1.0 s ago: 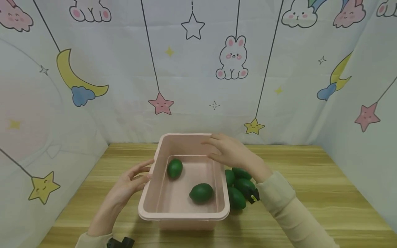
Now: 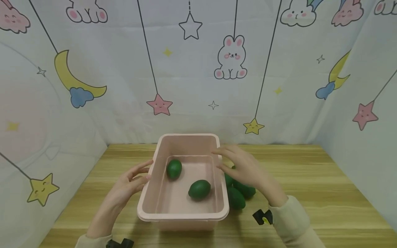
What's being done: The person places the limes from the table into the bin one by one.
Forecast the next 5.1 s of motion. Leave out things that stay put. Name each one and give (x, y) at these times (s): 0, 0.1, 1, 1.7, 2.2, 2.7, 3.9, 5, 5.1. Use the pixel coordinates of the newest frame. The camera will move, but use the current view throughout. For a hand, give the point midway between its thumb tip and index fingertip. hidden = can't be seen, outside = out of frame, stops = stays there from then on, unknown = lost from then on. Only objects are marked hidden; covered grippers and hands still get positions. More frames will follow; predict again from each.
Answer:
green lime: (236, 199) (236, 199) (236, 199) (236, 199) (236, 199) (236, 199) (234, 205) (235, 210) (235, 210)
right hand: (211, 159) (212, 160) (225, 172) (227, 185) (226, 189) (225, 193) (223, 203) (224, 207) (224, 207)

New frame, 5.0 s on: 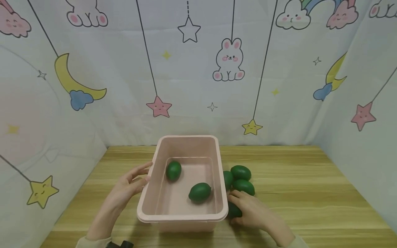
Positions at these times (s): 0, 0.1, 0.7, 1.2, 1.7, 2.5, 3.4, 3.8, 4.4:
green lime: (234, 211) (234, 210) (236, 200) (239, 194) (238, 190) (237, 185) (236, 178) (234, 173) (229, 166)
right hand: (223, 208) (224, 208) (226, 200) (228, 193) (228, 190) (227, 185) (225, 177) (223, 172) (217, 165)

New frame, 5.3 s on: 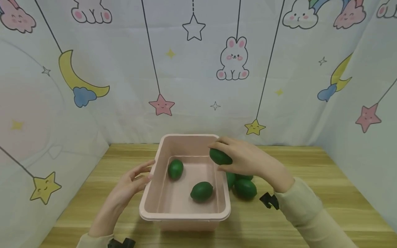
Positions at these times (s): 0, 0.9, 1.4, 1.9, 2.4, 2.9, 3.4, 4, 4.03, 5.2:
green lime: (221, 156) (207, 146) (198, 144) (192, 147) (189, 149) (189, 151) (190, 152) (202, 176) stops
right hand: (209, 158) (197, 148) (191, 147) (188, 151) (187, 154) (186, 156) (185, 156) (187, 155) (188, 155) (195, 150)

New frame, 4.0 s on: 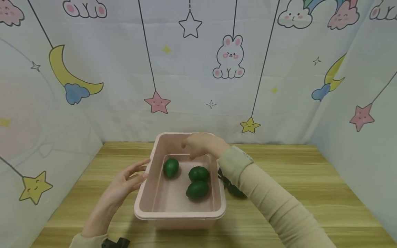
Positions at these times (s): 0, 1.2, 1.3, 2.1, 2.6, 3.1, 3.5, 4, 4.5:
right hand: (183, 153) (190, 149) (191, 149) (199, 150) (205, 156) (210, 163) (216, 166) (223, 173) (228, 175)

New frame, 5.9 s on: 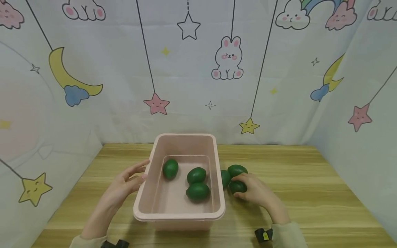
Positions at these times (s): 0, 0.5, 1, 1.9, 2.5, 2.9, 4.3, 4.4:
green lime: (238, 187) (239, 190) (240, 190) (241, 189) (242, 187) (242, 185) (240, 169) (240, 168)
right hand: (229, 186) (231, 189) (231, 189) (232, 186) (233, 184) (233, 183) (230, 168) (230, 167)

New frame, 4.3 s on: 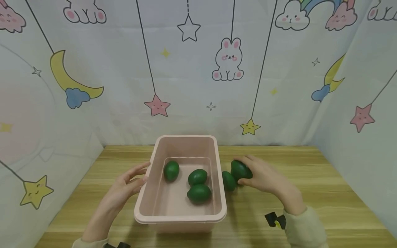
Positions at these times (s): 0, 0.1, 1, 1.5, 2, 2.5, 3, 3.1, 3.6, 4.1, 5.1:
green lime: (241, 170) (241, 169) (236, 160) (233, 154) (228, 149) (222, 145) (215, 142) (214, 142) (206, 141) (200, 142) (189, 149)
right hand: (231, 169) (231, 168) (226, 159) (223, 155) (218, 151) (212, 147) (206, 144) (205, 144) (197, 144) (192, 145) (183, 152)

